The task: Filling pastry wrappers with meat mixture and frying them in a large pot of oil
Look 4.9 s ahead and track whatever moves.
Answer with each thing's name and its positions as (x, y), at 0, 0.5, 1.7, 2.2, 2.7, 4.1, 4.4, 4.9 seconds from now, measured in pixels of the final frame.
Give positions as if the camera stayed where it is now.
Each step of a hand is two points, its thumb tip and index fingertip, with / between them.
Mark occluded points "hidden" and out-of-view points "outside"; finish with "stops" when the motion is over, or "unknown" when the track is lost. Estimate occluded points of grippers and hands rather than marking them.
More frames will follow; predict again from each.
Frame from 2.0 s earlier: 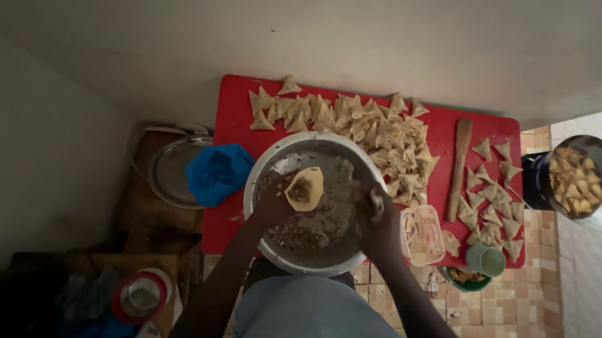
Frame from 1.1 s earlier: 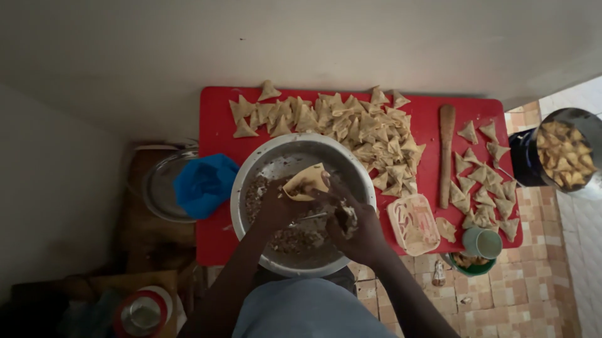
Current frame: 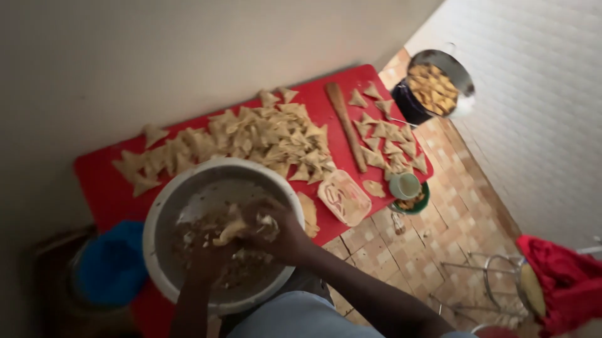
samosa pastry wrapper: (232, 228) (245, 238) (251, 223) (297, 223) (271, 210) hidden (315, 119) (315, 119)
samosa pastry wrapper: hidden hidden hidden hidden hidden (306, 201) (303, 203) (309, 172)
left hand: (228, 245)/(237, 239) (236, 217)/(254, 201) (265, 221)/(258, 205) (296, 235)/(292, 211) (272, 220)/(271, 226) (324, 128)/(323, 119) (311, 143)/(297, 123) (286, 197)/(277, 186)
right hand: (242, 240)/(246, 210) (264, 235)/(261, 217) (344, 207)/(342, 203) (357, 209)/(348, 182) (282, 242)/(286, 233) (342, 202)/(341, 191) (309, 226)/(306, 209) (319, 194)/(319, 180)

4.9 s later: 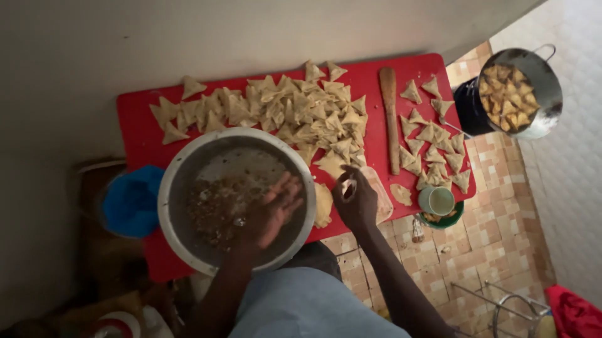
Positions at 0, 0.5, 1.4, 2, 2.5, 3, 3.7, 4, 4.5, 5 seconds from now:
samosa pastry wrapper: (332, 164) (279, 209) (239, 223) (144, 207) (159, 209) (211, 207) (209, 219) (217, 208) (218, 198) (245, 207)
metal filling spoon: (240, 223) hidden hidden (258, 206) (254, 222) (235, 202) (231, 225) (229, 236) stops
left hand: (299, 186)/(295, 171) (286, 218)/(278, 222) (250, 245)/(246, 216) (191, 229)/(174, 203) (183, 224)/(156, 205) (201, 210)/(200, 189) (214, 225)/(214, 209) (238, 219)/(236, 208) (251, 217)/(247, 207) (267, 229)/(269, 213)
right hand: (337, 188)/(341, 174) (294, 207)/(302, 188) (257, 200)/(262, 177) (263, 192)/(267, 191) (262, 224)/(259, 206) (270, 215)/(260, 196) (233, 198)/(236, 186) (229, 209)/(235, 193) (243, 221)/(236, 185) (254, 216)/(258, 185)

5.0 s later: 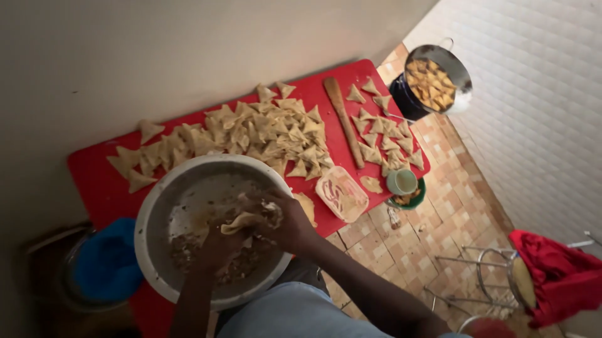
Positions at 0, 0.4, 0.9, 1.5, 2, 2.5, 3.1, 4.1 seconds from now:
samosa pastry wrapper: (243, 222) (253, 225) (255, 222) (260, 213) (261, 210) (300, 217) (293, 200) (338, 114)
left hand: (266, 240)/(263, 226) (257, 217)/(269, 203) (255, 223)/(252, 213) (264, 215)/(259, 205) (264, 213)/(259, 203) (301, 213)/(298, 210) (285, 197)/(277, 184) (348, 121)/(340, 105)
right hand: (253, 228)/(250, 199) (261, 228)/(257, 208) (332, 198)/(321, 187) (335, 207)/(323, 194) (355, 208)/(344, 204) (329, 226)/(324, 195) (294, 222)/(310, 201) (369, 204)/(370, 205)

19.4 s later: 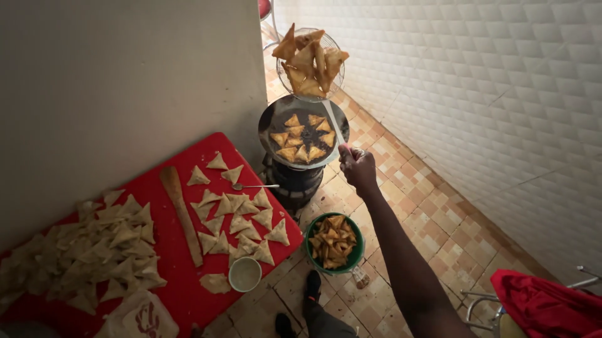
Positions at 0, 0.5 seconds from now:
wire skimmer: (311, 69) (308, 116)
batch of fried samosas: (309, 60) (306, 111)
right hand: (340, 146)/(339, 161) (337, 174)/(336, 190)

